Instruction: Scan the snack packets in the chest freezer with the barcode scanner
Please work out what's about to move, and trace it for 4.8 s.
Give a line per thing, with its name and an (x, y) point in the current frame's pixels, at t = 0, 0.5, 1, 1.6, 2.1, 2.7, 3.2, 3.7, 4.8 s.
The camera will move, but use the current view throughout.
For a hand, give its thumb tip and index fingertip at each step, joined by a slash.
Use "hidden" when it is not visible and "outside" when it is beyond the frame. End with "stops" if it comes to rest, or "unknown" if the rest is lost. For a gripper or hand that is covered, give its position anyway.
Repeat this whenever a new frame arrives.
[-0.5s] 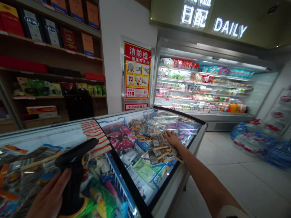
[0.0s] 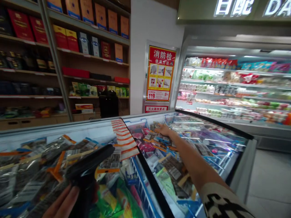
black and yellow barcode scanner: hidden (79, 191) (80, 205) outside outside outside outside outside outside
orange-edged snack packet: hidden hidden (155, 151) (152, 145) (153, 150) (151, 149) (149, 151) hidden hidden
right hand: (153, 130)/(155, 128) (146, 143)/(145, 139) (155, 149)/(158, 150) (157, 148)/(163, 140) (156, 149)/(158, 143) (154, 149)/(153, 143) (152, 151)/(151, 144) unknown

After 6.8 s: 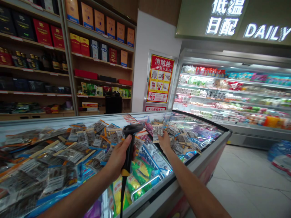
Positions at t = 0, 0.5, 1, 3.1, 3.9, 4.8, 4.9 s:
black and yellow barcode scanner: (130, 147) (105, 150) (114, 148) (123, 150) (128, 149) (140, 153) (140, 152)
orange-edged snack packet: (157, 133) (130, 136) (129, 136) hidden hidden hidden hidden
left hand: (132, 135)/(135, 145) (109, 139)/(111, 148) (117, 138)/(120, 145) (128, 139)/(129, 150) (132, 138)/(133, 147) (144, 141)/(144, 152) (144, 140)/(144, 152)
right hand: (158, 135)/(160, 130) (132, 137)/(134, 130) (139, 135)/(138, 131) unknown

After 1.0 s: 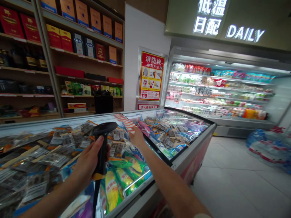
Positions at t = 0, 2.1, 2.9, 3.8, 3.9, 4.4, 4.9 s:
black and yellow barcode scanner: (102, 148) (112, 149) (117, 148) (129, 150) (129, 150) (132, 151) (115, 148)
left hand: (105, 137)/(109, 144) (117, 138)/(119, 149) (121, 136)/(122, 146) (133, 138)/(134, 149) (133, 138)/(134, 149) (136, 140)/(137, 150) (120, 137)/(122, 148)

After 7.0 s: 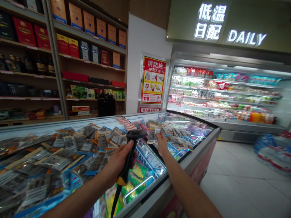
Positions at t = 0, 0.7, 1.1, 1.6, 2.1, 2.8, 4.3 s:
black and yellow barcode scanner: (130, 153) (125, 151) (123, 149) (123, 149) (123, 149) (129, 153) (98, 154)
tan-edged snack packet: (154, 134) (153, 137) (151, 138) (152, 135) (148, 136) (155, 130) (127, 140)
left hand: (134, 140)/(135, 153) (129, 139)/(130, 149) (125, 137)/(128, 146) (125, 137)/(128, 146) (125, 137)/(128, 146) (130, 139)/(135, 148) (103, 143)/(106, 153)
right hand: (156, 133)/(155, 132) (155, 136)/(156, 136) (154, 137)/(154, 137) (155, 139)/(157, 133) (152, 140)/(152, 138) (153, 137)/(156, 135) (132, 135)/(133, 135)

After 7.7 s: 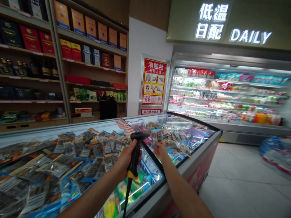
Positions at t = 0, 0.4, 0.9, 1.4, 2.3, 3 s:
black and yellow barcode scanner: (136, 153) (136, 153) (107, 150) (107, 151) (128, 153) (132, 156)
blue-edged snack packet: (157, 136) (156, 136) (140, 142) (117, 148) hidden hidden
orange-edged snack packet: hidden hidden hidden hidden (161, 139) (152, 138)
left hand: (136, 140)/(142, 148) (137, 141)/(142, 148) (110, 141)/(113, 146) (108, 141)/(111, 148) (130, 142)/(133, 151) (134, 143)/(138, 154)
right hand: (154, 143)/(157, 141) (154, 143)/(157, 141) (144, 143)/(144, 139) (120, 144)/(122, 137) (162, 143)/(163, 141) (151, 144)/(152, 141)

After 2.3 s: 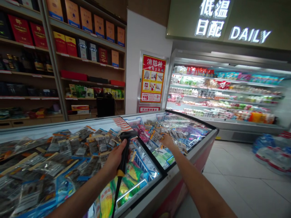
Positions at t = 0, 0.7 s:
orange-edged snack packet: (158, 137) (149, 136)
right hand: (159, 141)/(160, 139) (149, 143)/(150, 139)

